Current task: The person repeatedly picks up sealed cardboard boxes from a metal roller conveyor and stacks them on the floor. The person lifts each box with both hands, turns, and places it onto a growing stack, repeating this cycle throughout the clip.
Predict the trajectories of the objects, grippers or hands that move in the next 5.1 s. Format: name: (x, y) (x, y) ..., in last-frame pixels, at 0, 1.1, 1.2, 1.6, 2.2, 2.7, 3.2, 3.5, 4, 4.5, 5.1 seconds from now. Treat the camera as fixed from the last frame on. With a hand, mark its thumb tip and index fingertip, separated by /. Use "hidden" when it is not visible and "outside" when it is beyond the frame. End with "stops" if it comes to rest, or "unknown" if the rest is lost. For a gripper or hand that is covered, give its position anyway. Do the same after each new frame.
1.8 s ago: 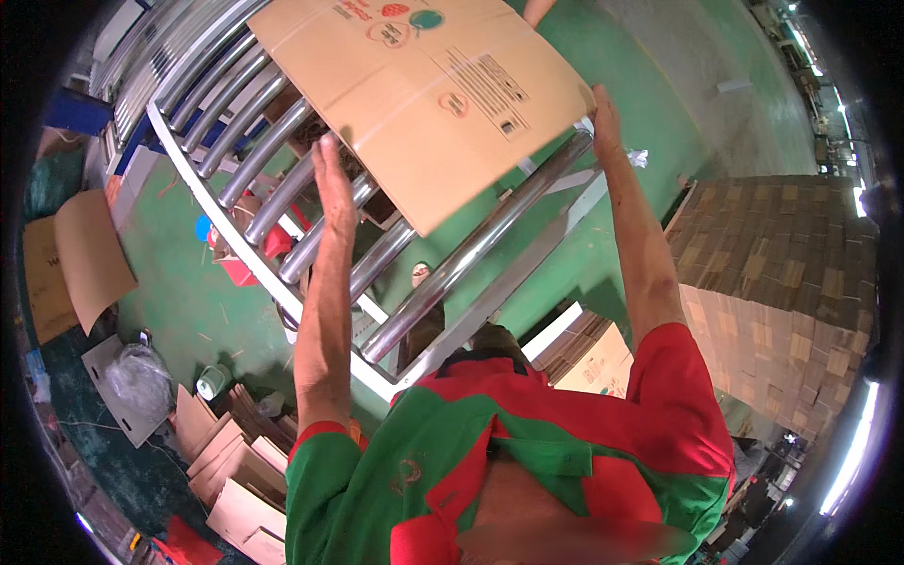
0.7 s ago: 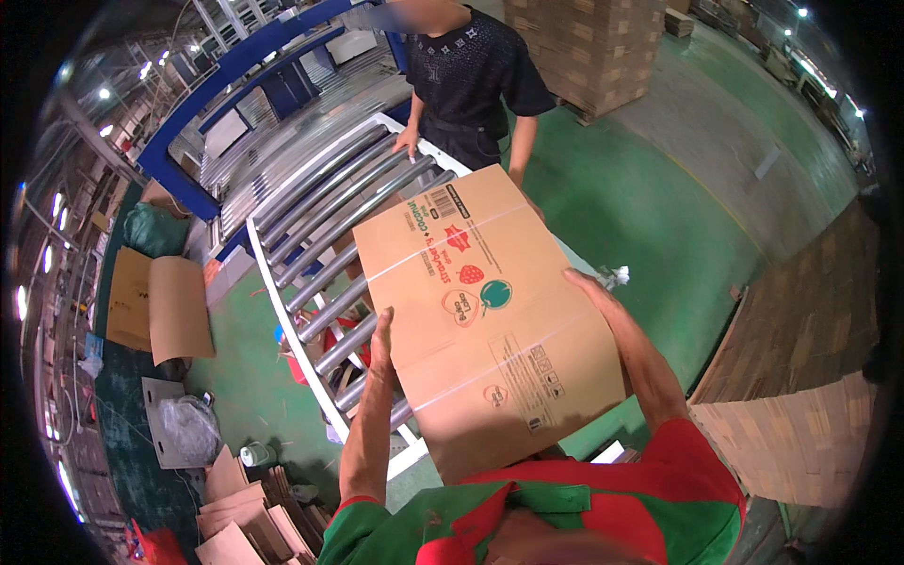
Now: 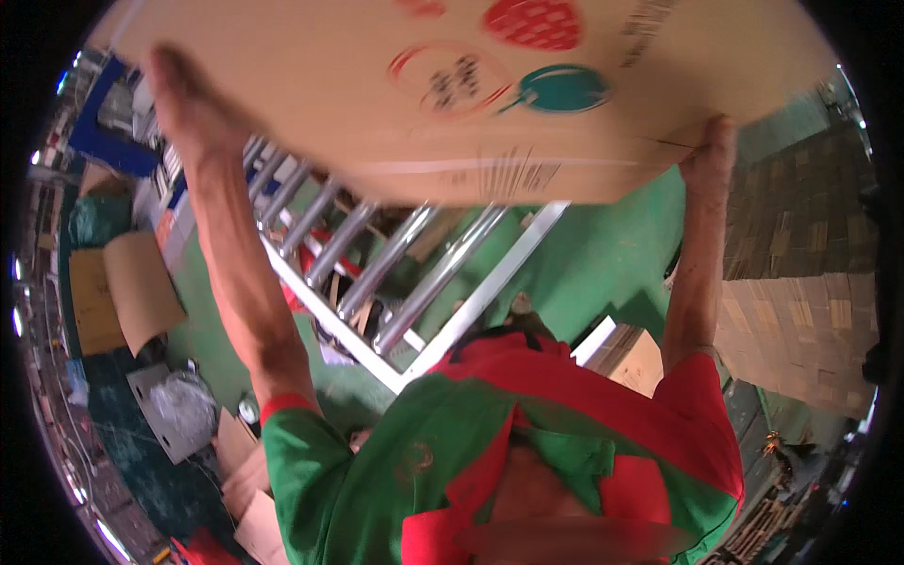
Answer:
strapped bundle of flat printed cartons: (480, 85) (610, 240) (621, 257) (666, 509) outside outside outside outside outside outside outside
left hand: (158, 65)/(196, 27) (439, 135)/(463, 88) (464, 147)/(493, 91) (697, 564)/(796, 486) outside outside outside outside outside outside outside
right hand: (695, 118)/(699, 95) (652, 343)/(642, 308) (651, 360)/(643, 324) (613, 521)/(638, 485) outside outside unknown

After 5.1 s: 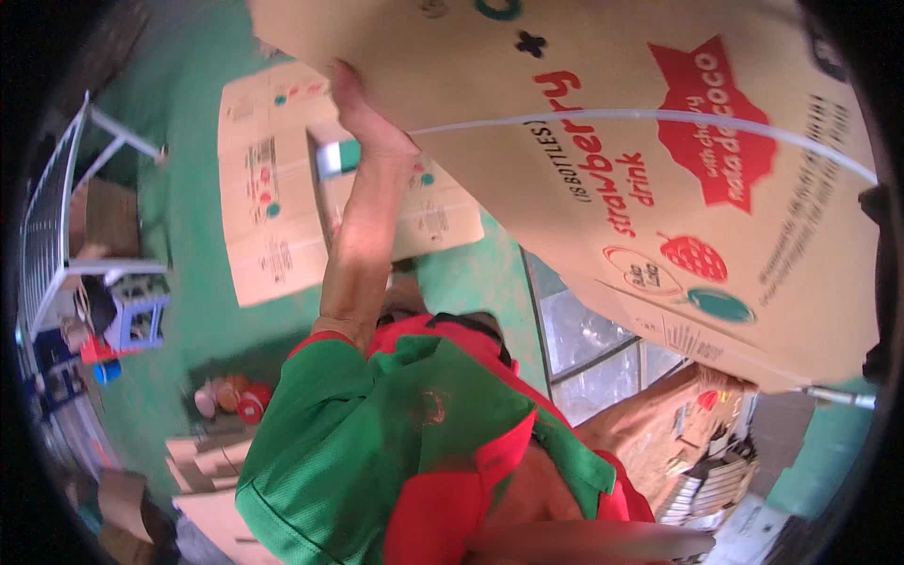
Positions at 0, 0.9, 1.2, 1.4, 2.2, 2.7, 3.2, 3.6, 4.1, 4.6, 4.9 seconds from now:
strapped bundle of flat printed cartons: (650, 198) (463, 198) (452, 201) (454, 202) (461, 200) (460, 202) (453, 218) (453, 210) (456, 210) (447, 187) (447, 187)
left hand: (325, 62)/(374, 12) (375, 268)/(378, 261) (368, 265)/(369, 260) (371, 266)/(371, 260) (373, 276)/(367, 270) (381, 288)/(376, 280) (379, 293)/(377, 277) (369, 289)/(369, 268) (375, 283)/(378, 260) (543, 300)/(525, 304) (512, 292)/(489, 288)
right hand: (762, 382)/(771, 345) (573, 141)/(560, 144) (546, 141)/(535, 145) (543, 139)/(533, 143) (553, 139)/(530, 151) (554, 160)/(530, 170) unknown

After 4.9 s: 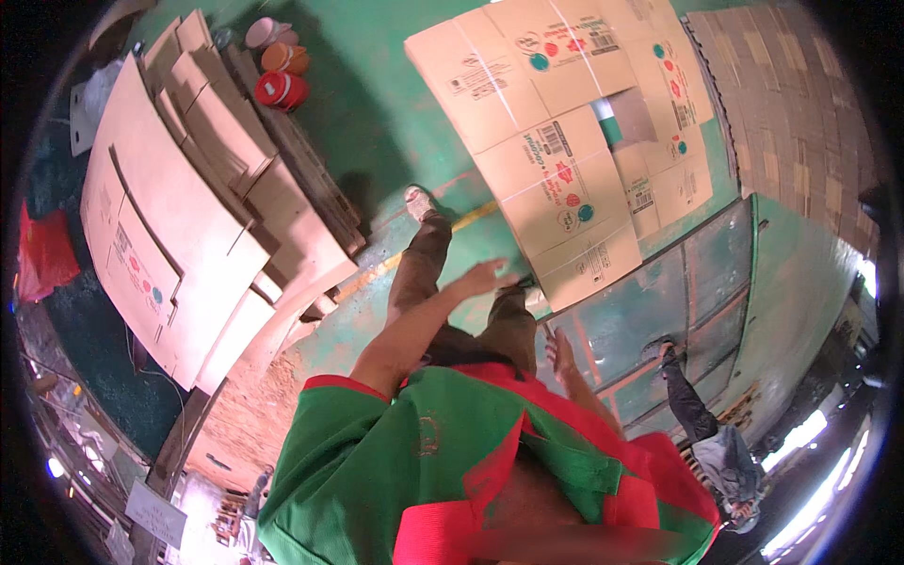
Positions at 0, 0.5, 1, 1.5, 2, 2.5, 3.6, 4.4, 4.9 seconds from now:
left hand: (513, 281)/(501, 259) (356, 263)/(348, 259) (278, 150)/(284, 148) outside unknown
right hand: (558, 325)/(553, 329) (505, 214)/(507, 219) (450, 62)/(457, 77) outside outside outside unknown

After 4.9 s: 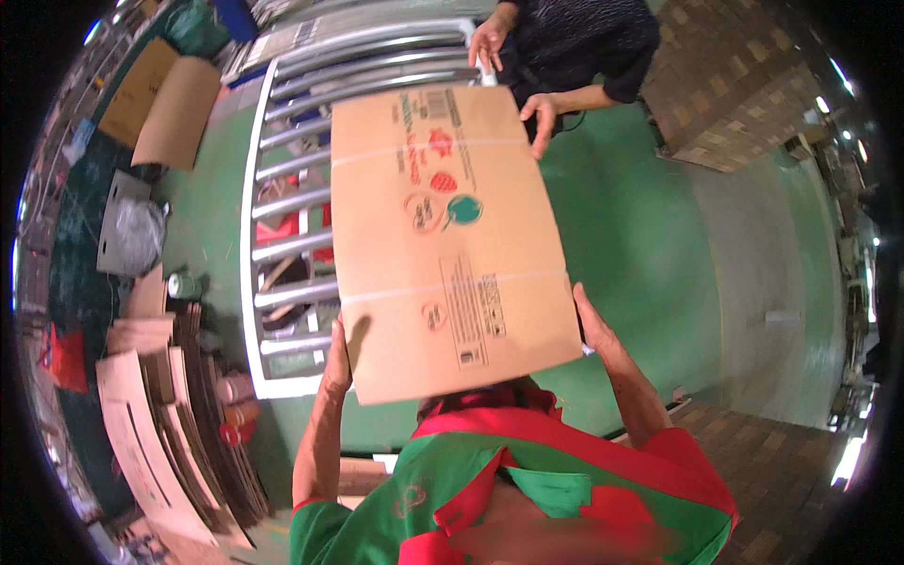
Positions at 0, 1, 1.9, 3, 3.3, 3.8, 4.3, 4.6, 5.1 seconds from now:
strapped bundle of flat printed cartons: (449, 233) (399, 187) (276, 221) (363, 185) (384, 131) (357, 136) (314, 287) (288, 322) (325, 481)
left hand: (335, 311)/(355, 291) (244, 228)/(274, 204) (291, 398)/(295, 361) (408, 382)/(397, 364) (453, 418)/(387, 392) (536, 556)/outside outside outside outside
right hand: (579, 273)/(549, 277) (563, 165)/(544, 134) (538, 184)/(513, 169) (575, 201)/(534, 180) (572, 182)/(528, 169) (569, 244)/(497, 219) (526, 227)/(495, 216) (445, 304)/(413, 298) (444, 530)/(415, 522)

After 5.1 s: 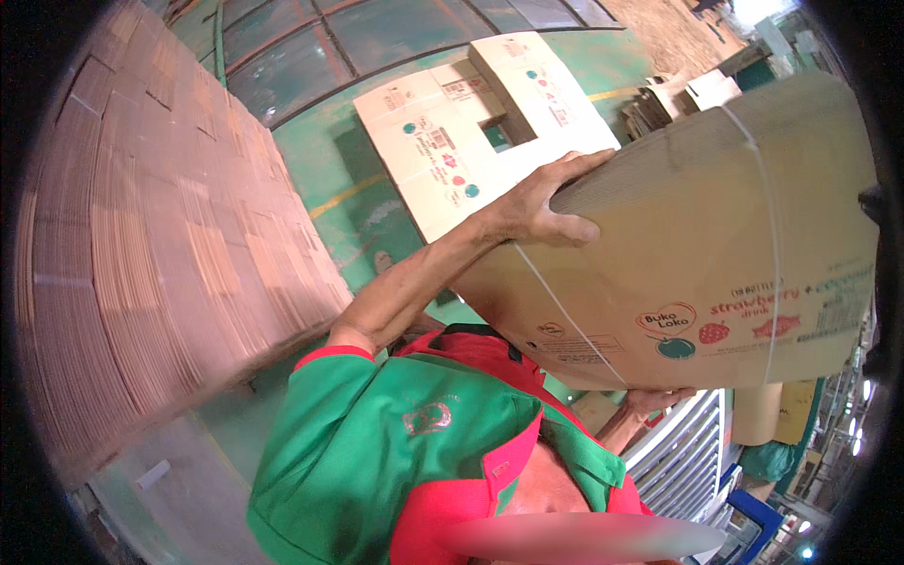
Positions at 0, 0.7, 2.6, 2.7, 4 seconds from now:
strapped bundle of flat printed cartons: (685, 261) (482, 69) (451, 184) (450, 184) (439, 180)
left hand: (589, 237)/(609, 155) (338, 51)/(370, 37) (462, 109)/(462, 120) (462, 109)/(462, 119) (432, 114)/(430, 128)
right hand: (697, 391)/(695, 356) (597, 202)/(581, 183) (392, 302)/(397, 289) (392, 303)/(396, 290) (370, 289)/(377, 278)

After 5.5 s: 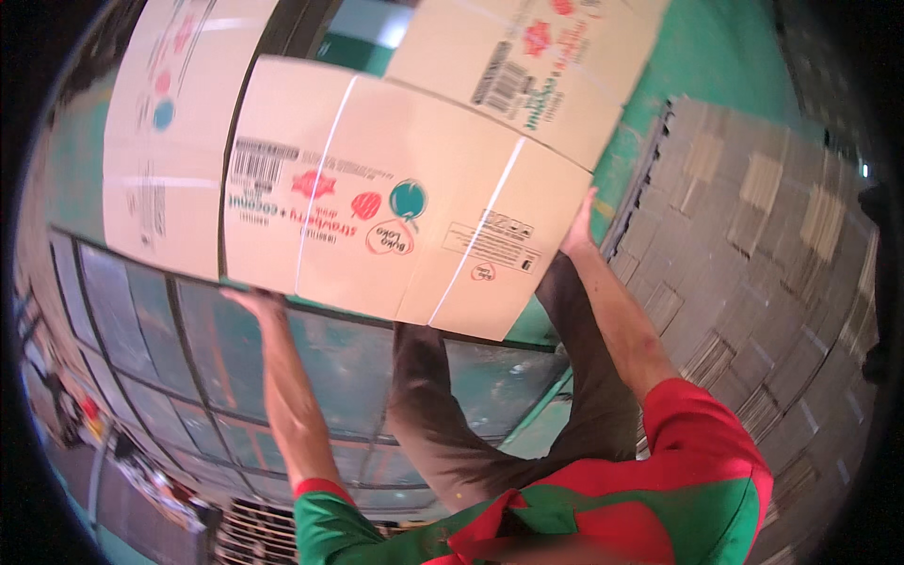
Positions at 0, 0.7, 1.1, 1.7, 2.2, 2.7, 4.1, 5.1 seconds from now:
strapped bundle of flat printed cartons: (395, 198) (370, 206) (370, 206) (370, 206) (370, 206) hidden hidden hidden
left hand: (220, 292)/(247, 259) (478, 407)/(451, 393) (528, 362)/(492, 339) (561, 272)/(517, 260) (679, 86)/(632, 87) unknown
right hand: (596, 190)/(554, 185) (683, 269)/(655, 258) (674, 289)/(648, 283) (705, 211)/(683, 208) (768, 59)/(745, 60) (770, 80)/(752, 88) unknown

